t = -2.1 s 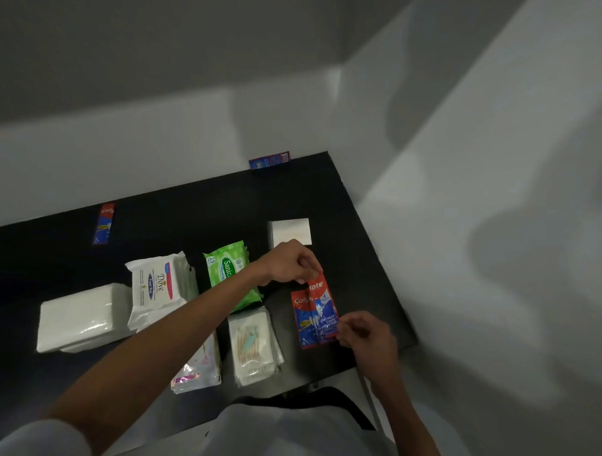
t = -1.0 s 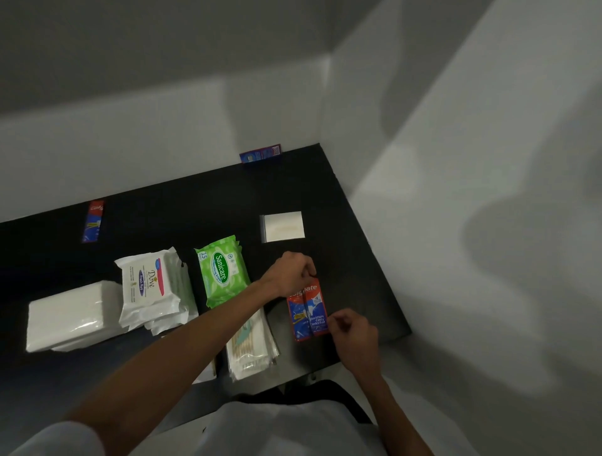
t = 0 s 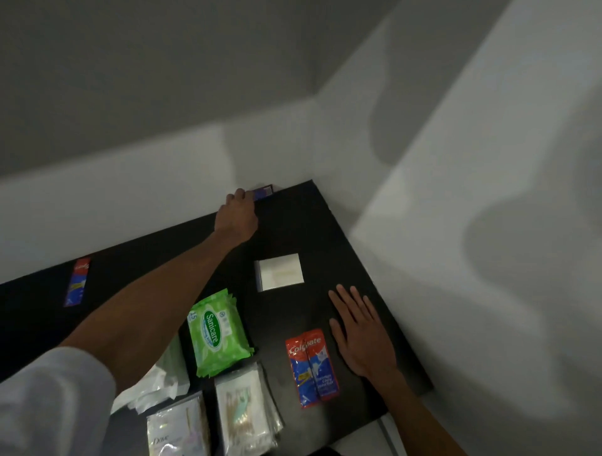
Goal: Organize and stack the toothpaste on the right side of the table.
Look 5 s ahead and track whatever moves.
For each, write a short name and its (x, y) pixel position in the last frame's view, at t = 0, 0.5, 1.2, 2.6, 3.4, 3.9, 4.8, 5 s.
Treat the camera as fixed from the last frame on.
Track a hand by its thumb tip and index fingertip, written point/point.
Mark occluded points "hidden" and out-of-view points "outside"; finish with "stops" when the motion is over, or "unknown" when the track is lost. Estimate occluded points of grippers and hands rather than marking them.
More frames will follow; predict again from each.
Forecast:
red and blue toothpaste sachet: (258, 194) (264, 203) (288, 238) (295, 384) (301, 371) (297, 377) (274, 374) (274, 374)
left hand: (250, 216)/(248, 196) (260, 218)/(254, 198) (286, 230)/(285, 231) (286, 346)/(290, 338) (293, 340)/(295, 335) (294, 330)/(296, 320) (66, 301)/(60, 300) (77, 292)/(47, 289)
right hand: (335, 318)/(336, 292) (334, 319)/(336, 292) (332, 320)/(335, 292) (300, 422)/(300, 405) (314, 435)/(316, 401) (307, 405)/(313, 392) (208, 388)/(210, 376) (193, 411)/(194, 396)

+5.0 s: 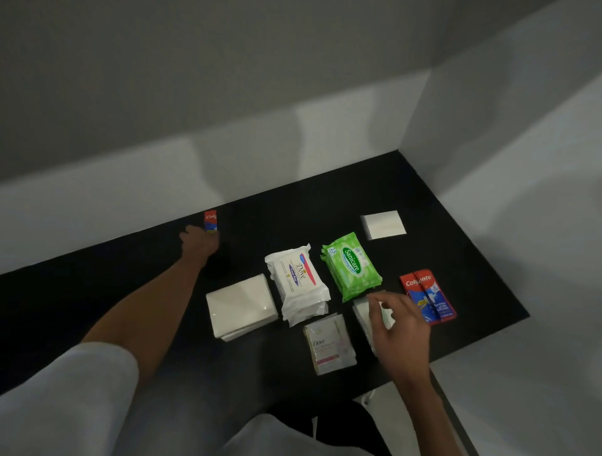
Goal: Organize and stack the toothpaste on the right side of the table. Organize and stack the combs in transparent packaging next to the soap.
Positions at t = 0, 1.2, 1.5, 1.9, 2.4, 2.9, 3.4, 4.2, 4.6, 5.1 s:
red and blue toothpaste sachet: (211, 227) (337, 252) (402, 277) (446, 285) (435, 289) (425, 294) (426, 288) (430, 297) stops
clear packet with white contents: (383, 226) (383, 226) (383, 226) (383, 226) (383, 226) (383, 226) (383, 226) (390, 233) (403, 237) (402, 284)
left hand: (217, 235)/(190, 233) (345, 273)/(336, 257) (414, 311)/(397, 287) (445, 294)/(440, 285) (423, 291)/(417, 282) (422, 307)/(402, 288) (429, 305)/(408, 281) (407, 285)/(407, 272) (405, 278)/(406, 270) (393, 296)/(388, 287)
right hand: (375, 307)/(370, 299) (387, 302)/(381, 297) (419, 302)/(414, 298) (451, 303)/(452, 304) (472, 281)/(470, 276) (442, 293)/(444, 283) (439, 291)/(441, 281) (401, 251)/(392, 232) (425, 235)/(420, 224) (424, 288)/(422, 277)

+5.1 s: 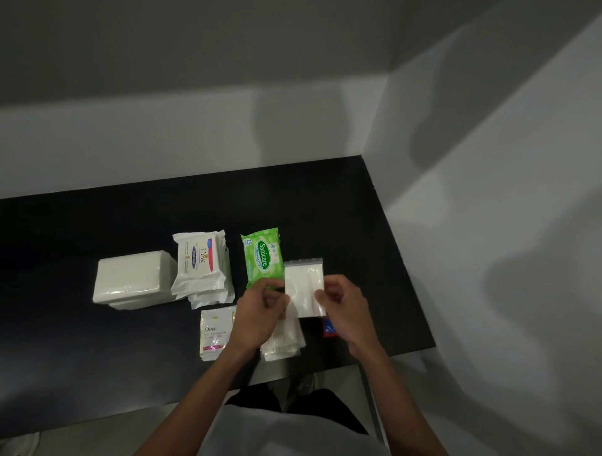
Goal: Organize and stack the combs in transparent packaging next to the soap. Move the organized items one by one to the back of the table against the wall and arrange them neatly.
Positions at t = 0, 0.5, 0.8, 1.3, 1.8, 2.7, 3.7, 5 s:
clear packet with white contents: (305, 288) (279, 319) (280, 322) (281, 319) (281, 320) (284, 325) stops
stack of green Sanicare wipes: (263, 257) (263, 257) (263, 257) (263, 257) (263, 257) (264, 253) (276, 241) (336, 219)
left hand: (285, 297)/(283, 287) (257, 331)/(250, 317) (256, 336)/(253, 324) (257, 337)/(264, 325) (251, 334)/(257, 318) (260, 256)/(243, 237) (266, 244)/(273, 252) (315, 213)/(322, 219)
right hand: (318, 295)/(318, 284) (288, 323)/(296, 310) (287, 327)/(292, 315) (287, 332)/(288, 320) (286, 329)/(290, 316) (279, 254)/(291, 252) (288, 244)/(287, 248) (355, 228)/(360, 226)

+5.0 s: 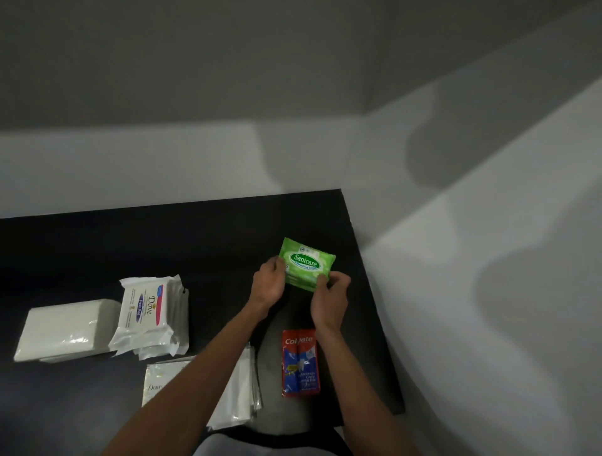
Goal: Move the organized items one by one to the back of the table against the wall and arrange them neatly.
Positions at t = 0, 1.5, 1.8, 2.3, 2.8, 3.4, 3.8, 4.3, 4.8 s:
stack of green Sanicare wipes: (306, 263) (322, 250) (326, 222) (326, 194) stops
left hand: (281, 257)/(290, 263) (319, 273)/(310, 234) (318, 239)/(314, 207) (316, 198)/(312, 181) (316, 191)/(301, 184) (311, 188)/(309, 195) (314, 186)/(311, 200) (284, 198)/(284, 200) (177, 237)/(185, 228)
right hand: (324, 276)/(329, 274) (328, 271)/(344, 253) (339, 242)/(350, 221) (338, 210)/(347, 195) (344, 207)/(331, 220) (336, 200)/(334, 195) (332, 199)/(329, 195) (323, 213)/(318, 209) (248, 267)/(249, 256)

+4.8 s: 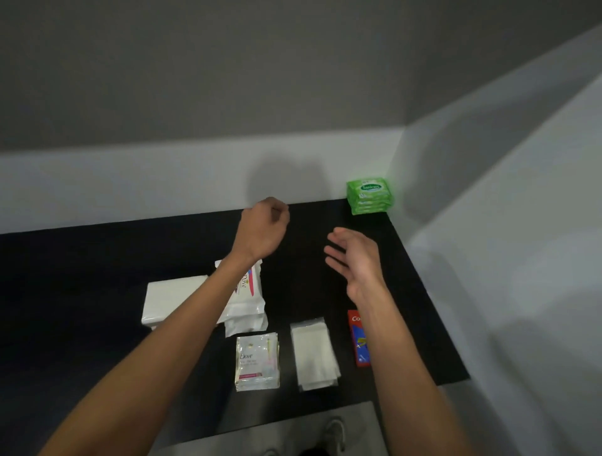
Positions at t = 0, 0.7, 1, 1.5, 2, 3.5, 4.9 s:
stack of white Dove wipes: (245, 296) (240, 294) (240, 292) (272, 263) (274, 260) (314, 260) (326, 200)
left hand: (286, 211)/(286, 207) (250, 265)/(243, 262) (249, 272)/(245, 279) (275, 238)/(269, 253) (273, 238)/(270, 253) (305, 250)/(308, 263) (319, 194)/(325, 199)
right hand: (339, 236)/(336, 229) (232, 287)/(247, 294) (231, 287)/(238, 289) (264, 251)/(285, 248) (278, 259)/(273, 267) (331, 256)/(337, 244) (342, 196)/(330, 197)

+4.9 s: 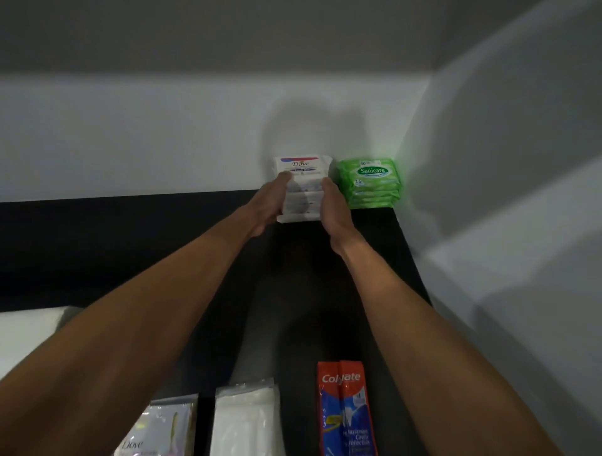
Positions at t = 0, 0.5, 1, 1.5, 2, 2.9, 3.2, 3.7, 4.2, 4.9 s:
stack of white tissue packs: (28, 334) (28, 334) (28, 334) (28, 334) (28, 334) (28, 334) (28, 334) (19, 348) (48, 339) (111, 313)
left hand: (290, 176)/(302, 184) (292, 164)/(304, 175) (291, 198)/(284, 184) (292, 191)/(286, 183) (291, 198)/(282, 186) (141, 268)/(147, 235) (0, 314)/(19, 275) outside outside/(0, 336) outside/(64, 312)
right hand: (325, 181)/(309, 182) (328, 166)/(311, 172) (316, 195)/(322, 180) (317, 192)/(324, 192) (323, 193)/(329, 182) (204, 267)/(219, 244) (64, 326)/(87, 299) outside/(14, 332) (6, 357)/(50, 324) (101, 322)/(130, 311)

